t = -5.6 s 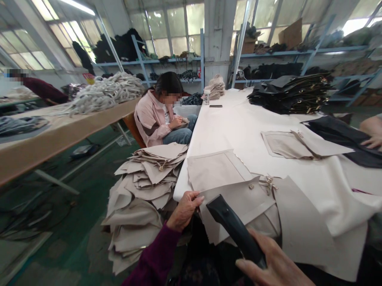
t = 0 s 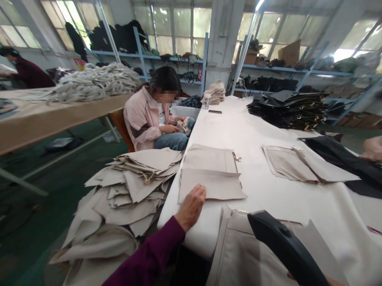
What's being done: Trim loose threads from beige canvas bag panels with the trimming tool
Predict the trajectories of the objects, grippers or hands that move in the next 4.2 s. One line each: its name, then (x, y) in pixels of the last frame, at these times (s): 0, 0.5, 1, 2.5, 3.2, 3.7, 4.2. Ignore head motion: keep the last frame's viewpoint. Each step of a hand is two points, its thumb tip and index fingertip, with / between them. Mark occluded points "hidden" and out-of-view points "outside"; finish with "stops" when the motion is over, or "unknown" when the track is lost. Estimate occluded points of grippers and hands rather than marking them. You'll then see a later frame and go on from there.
beige canvas bag panel: (210, 173) (210, 172) (212, 178) (220, 148) (221, 151) stops
beige canvas bag panel: (251, 256) (251, 256) (251, 256) (251, 256) (249, 271) outside outside
left hand: (204, 197)/(208, 195) (192, 207)/(194, 204) (196, 211)/(202, 212) (220, 159)/(219, 159) (285, 245)/(283, 247) (282, 276)/(289, 270) outside

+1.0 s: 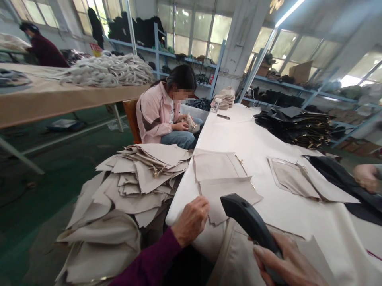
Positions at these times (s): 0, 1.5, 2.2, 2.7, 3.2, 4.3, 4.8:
beige canvas bag panel: (224, 181) (230, 153) (231, 156) (231, 156) (231, 156) (231, 156) hidden
beige canvas bag panel: (245, 258) (245, 258) (247, 277) outside outside outside outside
left hand: (207, 211)/(212, 212) (230, 164)/(229, 164) (293, 255)/(289, 257) (296, 282)/(301, 278) outside outside (262, 271)/(265, 272)

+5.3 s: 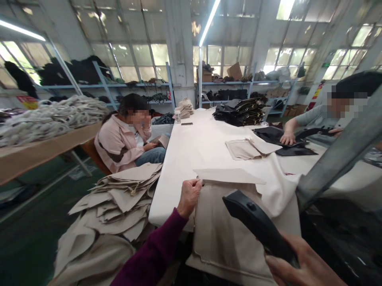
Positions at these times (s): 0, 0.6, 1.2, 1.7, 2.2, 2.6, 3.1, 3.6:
black handheld thread trimmer: (257, 224) (246, 203) (245, 193) (226, 189) (212, 186) (204, 185) (210, 186) (250, 171)
beige canvas bag panel: (226, 226) (238, 230) (234, 224) (220, 166) (220, 175) stops
left hand: (204, 180)/(205, 190) (211, 186)/(212, 198) (209, 185)/(207, 198) (201, 144)/(202, 149) (196, 178)/(200, 173) (189, 181)/(198, 174) (188, 181)/(198, 174) (193, 178)/(200, 174)
right hand: (260, 254)/(260, 252) (247, 221)/(256, 232) (243, 204)/(250, 214) unknown

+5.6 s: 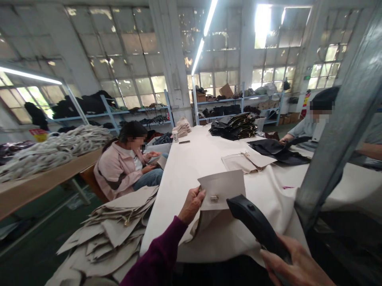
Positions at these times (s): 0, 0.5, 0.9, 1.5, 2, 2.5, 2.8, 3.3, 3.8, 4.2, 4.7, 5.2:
black handheld thread trimmer: (255, 224) (252, 220) outside (244, 277) (224, 246) (212, 227) (198, 219) (190, 205) (191, 202) (237, 223) (222, 253) (233, 238)
beige canvas bag panel: (220, 203) (222, 247) (221, 265) (213, 254) (209, 217) (210, 209) (212, 209) (208, 204) (210, 204) (206, 204) (211, 203) (209, 202)
left hand: (207, 189)/(213, 191) (203, 228)/(210, 221) (196, 255)/(203, 251) (192, 241)/(198, 234) (180, 187)/(185, 187) (178, 210)/(177, 204) (177, 203)/(179, 209) (175, 200)/(175, 208) (176, 202)/(177, 209) (178, 197)/(181, 199) (195, 216)/(194, 206) (195, 216)/(194, 206)
right hand: (255, 246)/(262, 256) (251, 247)/(259, 260) outside outside unknown

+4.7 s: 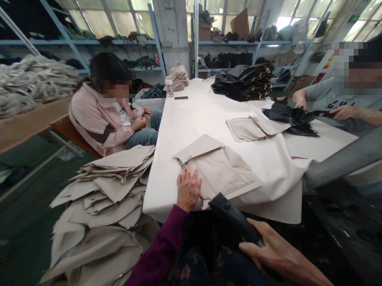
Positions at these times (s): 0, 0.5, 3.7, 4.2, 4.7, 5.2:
black handheld thread trimmer: (234, 220) (248, 208) (248, 187) (222, 176) (232, 157) (269, 214)
beige canvas bag panel: (218, 168) (215, 168) (226, 168) (226, 165) (214, 168) (224, 168)
left hand: (199, 180)/(198, 170) (200, 180)/(198, 171) (189, 164)/(184, 159) (191, 160)/(191, 169) (193, 163)/(193, 170) (195, 167)/(198, 168)
right hand: (239, 242)/(241, 240) (252, 233)/(257, 236) (245, 205)/(251, 213) (222, 188)/(228, 195) (226, 159)/(230, 167) (273, 231)/(280, 240)

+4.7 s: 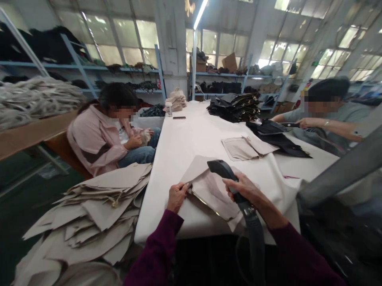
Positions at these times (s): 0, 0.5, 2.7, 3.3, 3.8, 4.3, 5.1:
black handheld thread trimmer: (230, 180) (269, 240) hidden hidden (233, 222) (233, 214) (243, 198)
beige canvas bag panel: (212, 189) (222, 189) (186, 144) stops
beige canvas bag panel: (248, 148) (248, 148) (252, 141) (241, 176) (222, 181) (214, 184) (223, 177)
left hand: (191, 184)/(191, 191) (193, 188)/(195, 189) (234, 161)/(232, 160) (205, 189)/(210, 189) (202, 199)/(209, 199) (202, 200)/(209, 201) (203, 177)/(208, 175)
right hand: (224, 181)/(228, 190) (275, 261)/(282, 272) unknown

